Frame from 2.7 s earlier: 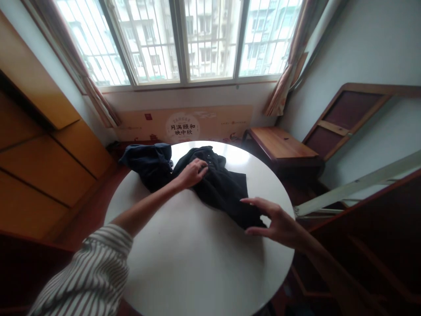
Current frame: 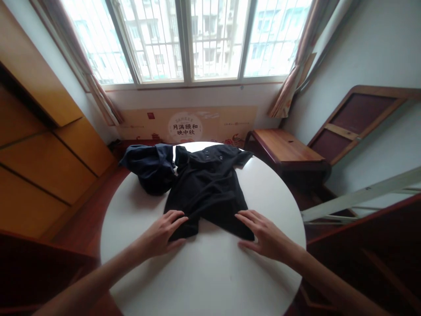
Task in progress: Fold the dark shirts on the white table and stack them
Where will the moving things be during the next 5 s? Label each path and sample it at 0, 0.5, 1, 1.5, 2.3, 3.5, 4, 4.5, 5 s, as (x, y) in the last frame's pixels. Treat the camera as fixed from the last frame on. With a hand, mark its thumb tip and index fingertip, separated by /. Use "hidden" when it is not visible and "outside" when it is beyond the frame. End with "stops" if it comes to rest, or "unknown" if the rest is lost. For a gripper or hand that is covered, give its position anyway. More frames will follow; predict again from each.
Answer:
black polo shirt: (207, 189) (213, 215) (214, 221) (214, 224) (217, 236) (214, 221) (215, 220) (216, 219) (214, 217)
left hand: (183, 238)/(190, 220) (171, 261)/(175, 261) (196, 161)/(197, 159) (198, 165)/(195, 162) (202, 199)/(192, 200) (190, 157)/(190, 152) unknown
right hand: (241, 235)/(234, 217) (283, 270)/(273, 270) (237, 175)/(244, 171) (251, 186)/(255, 188) (239, 179)/(232, 178) (236, 159)/(235, 150) (245, 171)/(247, 170) (263, 160)/(265, 156) (232, 289)/(229, 255)

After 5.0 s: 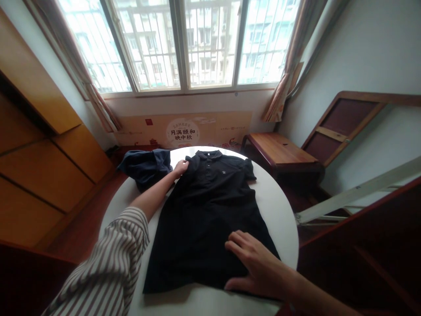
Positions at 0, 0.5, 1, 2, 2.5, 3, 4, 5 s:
black polo shirt: (212, 219) (213, 224) (216, 225) (216, 226) (216, 227) (214, 228) (213, 220) (216, 211)
left hand: (190, 160)/(189, 161) (166, 147)/(161, 137) (178, 301)/(181, 274) (212, 209)/(211, 196) unknown
right hand: (227, 288)/(225, 255) (265, 296)/(267, 306) (259, 227)/(259, 216) (244, 170)/(250, 168) (255, 166)/(257, 161) (239, 179)/(245, 178) (233, 161)/(235, 159) (285, 286)/(267, 266)

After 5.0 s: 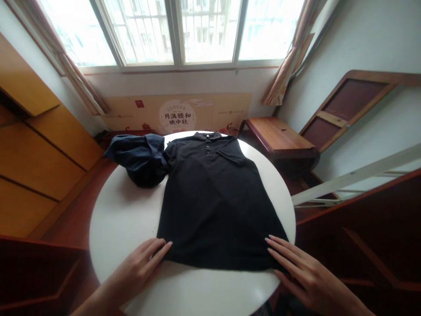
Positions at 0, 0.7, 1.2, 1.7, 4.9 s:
left hand: (158, 260)/(173, 245) (167, 209)/(171, 208) (175, 153)/(172, 150) unknown
right hand: (280, 269)/(264, 251) (251, 233)/(238, 233) (156, 235)/(153, 211) unknown

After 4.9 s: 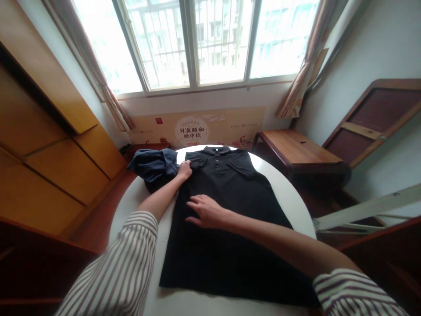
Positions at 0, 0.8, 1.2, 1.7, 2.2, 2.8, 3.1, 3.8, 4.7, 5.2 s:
black polo shirt: (225, 221) (226, 215) (225, 214) (224, 215) (224, 212) (225, 217) (226, 215) (224, 218) (222, 220) (221, 222)
right hand: (189, 220)/(189, 206) (177, 289)/(169, 280) (175, 293)/(163, 282) (172, 297)/(162, 284) (170, 299)/(161, 284) (284, 299)/(270, 275) (302, 292)/(273, 276) (321, 294)/(291, 273) (330, 308)/(302, 273) (346, 309)/(312, 282)

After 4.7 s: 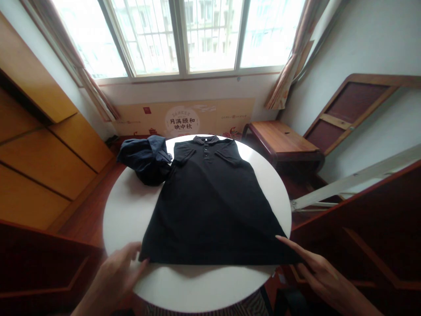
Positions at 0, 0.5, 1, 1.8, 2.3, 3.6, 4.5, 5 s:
left hand: (140, 257)/(142, 251) (128, 269)/(130, 273) (147, 255)/(140, 259) (179, 225)/(182, 203) (163, 256)/(174, 236) (295, 284)/(288, 251) unknown
right hand: (297, 261)/(277, 238) (308, 261)/(284, 245) unknown

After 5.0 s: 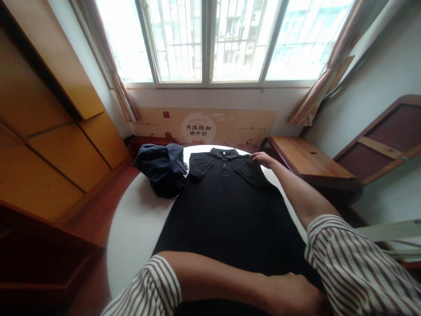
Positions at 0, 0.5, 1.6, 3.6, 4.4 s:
black polo shirt: (227, 221) (208, 224) (196, 229) (221, 220) (223, 228)
left hand: outside (223, 268)/(208, 293) (168, 237)/(164, 223) (196, 255)/(199, 255) (192, 257)/(194, 257)

